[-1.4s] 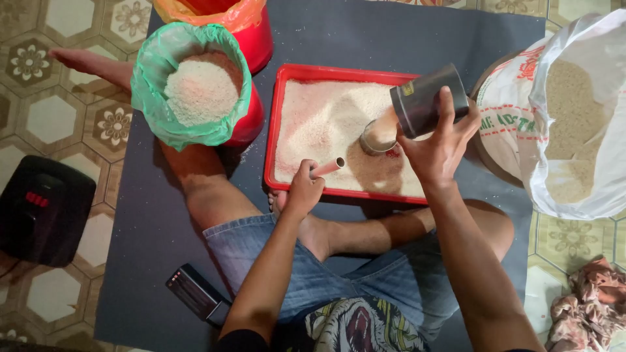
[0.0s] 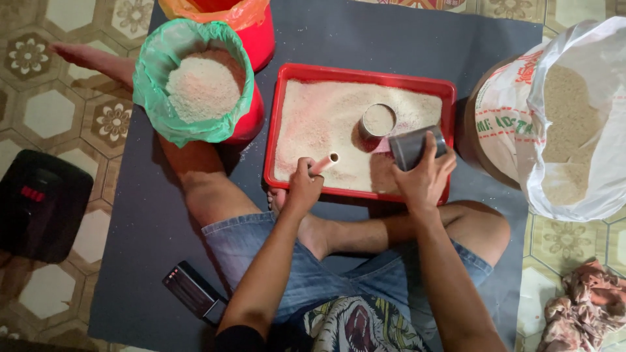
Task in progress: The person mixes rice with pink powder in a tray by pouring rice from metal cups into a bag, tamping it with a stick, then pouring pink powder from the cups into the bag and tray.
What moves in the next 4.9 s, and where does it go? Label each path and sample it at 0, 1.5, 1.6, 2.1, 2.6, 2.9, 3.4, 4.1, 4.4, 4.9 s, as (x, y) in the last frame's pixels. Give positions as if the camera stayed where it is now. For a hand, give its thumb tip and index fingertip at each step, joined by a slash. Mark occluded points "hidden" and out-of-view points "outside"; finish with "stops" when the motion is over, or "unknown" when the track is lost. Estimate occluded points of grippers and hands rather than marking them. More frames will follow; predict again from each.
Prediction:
large dark metal cup: (418, 148) (410, 96) (410, 95) (435, 146) (428, 149) stops
short white pipe: (323, 164) (339, 170) (339, 169) (332, 163) (346, 103) (373, 91) (381, 110) (373, 116) (384, 102) (368, 164)
left hand: (319, 179)/(314, 165) (327, 168)/(326, 154) (327, 166)/(326, 154) (325, 165)/(323, 154) (339, 130)/(338, 100) (353, 124)/(363, 90) (358, 120)/(378, 104) (350, 126)/(369, 108) (360, 114)/(375, 96) (346, 167)/(368, 152)
right hand: (392, 165)/(428, 134) (391, 127)/(423, 86) (390, 122)/(417, 84) (416, 159)/(464, 135) (434, 150)/(459, 137) stops

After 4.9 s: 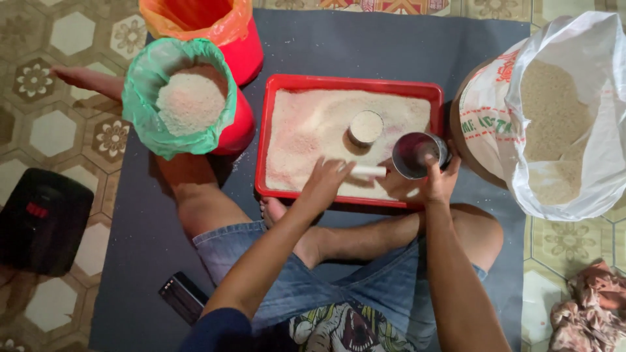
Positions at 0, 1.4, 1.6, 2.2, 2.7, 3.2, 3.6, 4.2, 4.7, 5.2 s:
small shiny metal cup: (365, 129) (363, 124) (348, 117) (191, 82) (186, 87) (191, 88) (192, 87) (191, 87) (191, 87) (215, 98)
short white pipe: (360, 171) (349, 185) stops
left hand: (338, 174)/(357, 159) (375, 139)/(355, 106) (363, 128)/(339, 92) (177, 79)/(143, 63) (163, 73)/(153, 68) (166, 80)/(168, 73) (164, 80)/(169, 76) (161, 79)/(167, 71) (168, 77)/(168, 62) (198, 99)/(180, 79)
right hand: (424, 154)/(449, 142) (422, 146)/(438, 146) (424, 146)/(441, 143) (426, 152)/(443, 137) (418, 150)/(443, 138) (420, 147)/(441, 142) (422, 149)/(446, 138) (424, 149)/(446, 136) (423, 149)/(446, 137) (415, 142)/(444, 138)

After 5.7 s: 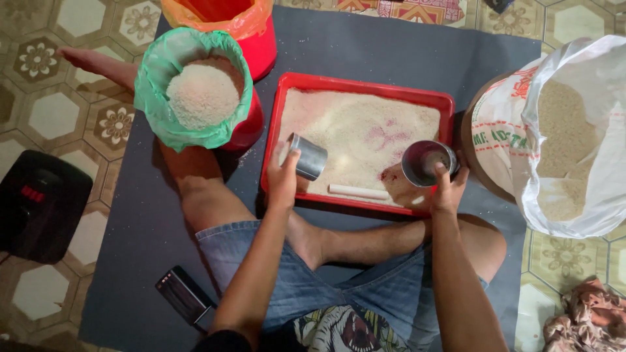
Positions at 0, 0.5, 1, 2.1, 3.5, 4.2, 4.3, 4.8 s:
large dark metal cup: (428, 163) (423, 161) (393, 157) (384, 150) (446, 170) (444, 156) (445, 155) (453, 146)
small shiny metal cup: (306, 156) (314, 159) (333, 158) (330, 162) (398, 149) stops
left hand: (299, 152)/(283, 141) (316, 157)/(292, 146) (350, 172)/(312, 142) (344, 177)/(315, 148) (382, 181)/(397, 157) (346, 195)/(336, 167) (348, 197)/(337, 170) (352, 196)/(348, 182)
right hand: (436, 163)/(458, 153) (401, 170)/(443, 148) (369, 173)/(405, 149) (362, 165)/(393, 141) (456, 169)/(480, 175) (431, 155)/(479, 160) (429, 155)/(478, 157) (426, 149)/(480, 144)

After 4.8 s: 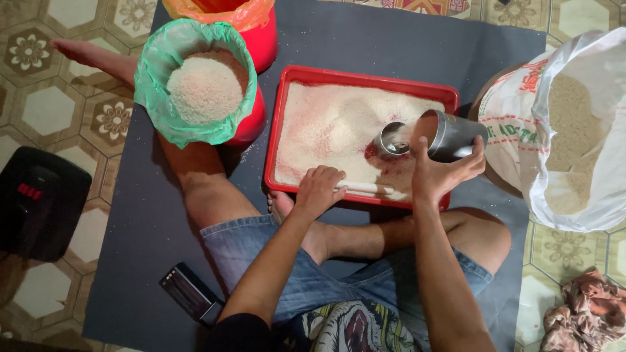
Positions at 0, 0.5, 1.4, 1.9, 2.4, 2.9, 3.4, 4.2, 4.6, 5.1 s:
large dark metal cup: (450, 137) (454, 134) (453, 129) (452, 126) (449, 126) (444, 121) (450, 146) (444, 148) (426, 149) (409, 168)
short white pipe: (364, 187) (364, 187) (362, 187) (362, 186) (362, 188) (362, 188) (361, 185) (347, 150) (335, 141) (331, 139)
left hand: (348, 188)/(343, 174) (347, 187)/(341, 178) (349, 190)/(340, 181) (349, 189)/(340, 182) (350, 190)/(340, 183) (350, 190)/(340, 183) (349, 189)/(344, 176) (329, 173)/(327, 155) (323, 165)/(319, 150) (322, 163)/(316, 150)
right hand: (423, 140)/(477, 135) (419, 142)/(475, 130) (422, 142)/(472, 124) (421, 142)/(471, 120) (416, 139)/(465, 119) (415, 133)/(458, 116) (420, 158)/(465, 145) (416, 162)/(464, 143) (401, 168)/(444, 141) (390, 181)/(427, 153)

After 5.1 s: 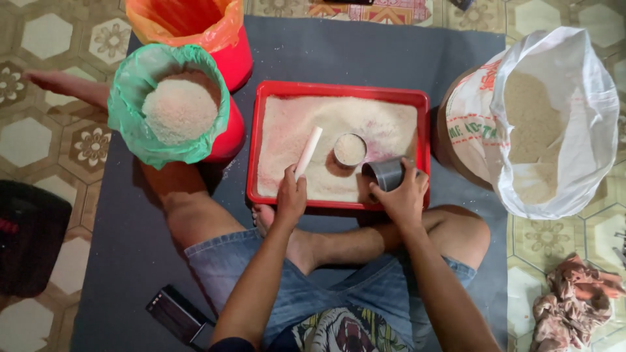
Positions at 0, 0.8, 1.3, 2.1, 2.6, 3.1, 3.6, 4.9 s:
large dark metal cup: (386, 174) (378, 125) (413, 141) (410, 157) (410, 158) (408, 160) (404, 157) (399, 158)
small shiny metal cup: (349, 152) (349, 152) (349, 152) (349, 152) (349, 152) (348, 152) (308, 124) (163, 87)
short white pipe: (307, 153) (302, 155) (298, 152) (348, 136) (353, 184) (347, 192) stops
left hand: (303, 177)/(297, 164) (302, 179)/(297, 165) (301, 176)/(298, 163) (332, 158)/(332, 139) (335, 197)/(340, 181) (362, 168)/(337, 135) (330, 137)/(290, 107) (124, 69)/(135, 78)
right hand: (370, 188)/(402, 159) (352, 157)/(387, 120) (389, 159)/(433, 138) (393, 168)/(433, 149) (394, 169)/(434, 150) (393, 170)/(431, 151) (390, 167)/(428, 149) (384, 169)/(421, 149)

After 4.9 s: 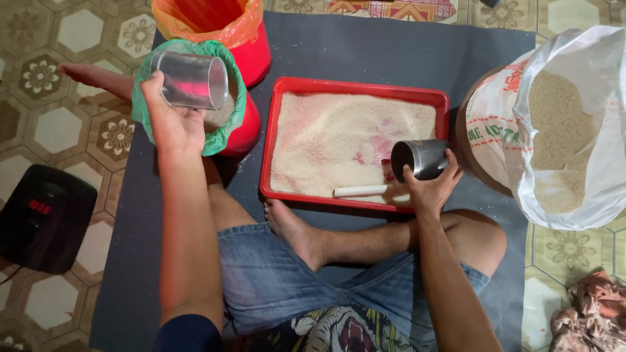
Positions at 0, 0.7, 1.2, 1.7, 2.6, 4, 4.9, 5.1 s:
large dark metal cup: (422, 159) (421, 161) (420, 162) (421, 162) (420, 140) (408, 143) (411, 150) (409, 152)
small shiny metal cup: (191, 80) (191, 81) (198, 83) (281, 129) (318, 176) (332, 161) (314, 162) (318, 165)
left hand: (155, 62)/(165, 71) (152, 62)/(164, 75) (171, 78)/(176, 66) (274, 120)/(261, 105) (319, 139)/(300, 124) (346, 171)/(316, 142) (329, 170)/(295, 146) (332, 175)/(302, 147)
right hand: (405, 169)/(446, 151) (406, 168)/(445, 151) (408, 170)/(447, 152) (407, 170)/(446, 153) (395, 151)/(438, 129) (383, 157)/(426, 132) (391, 156)/(435, 140) (384, 166)/(425, 141)

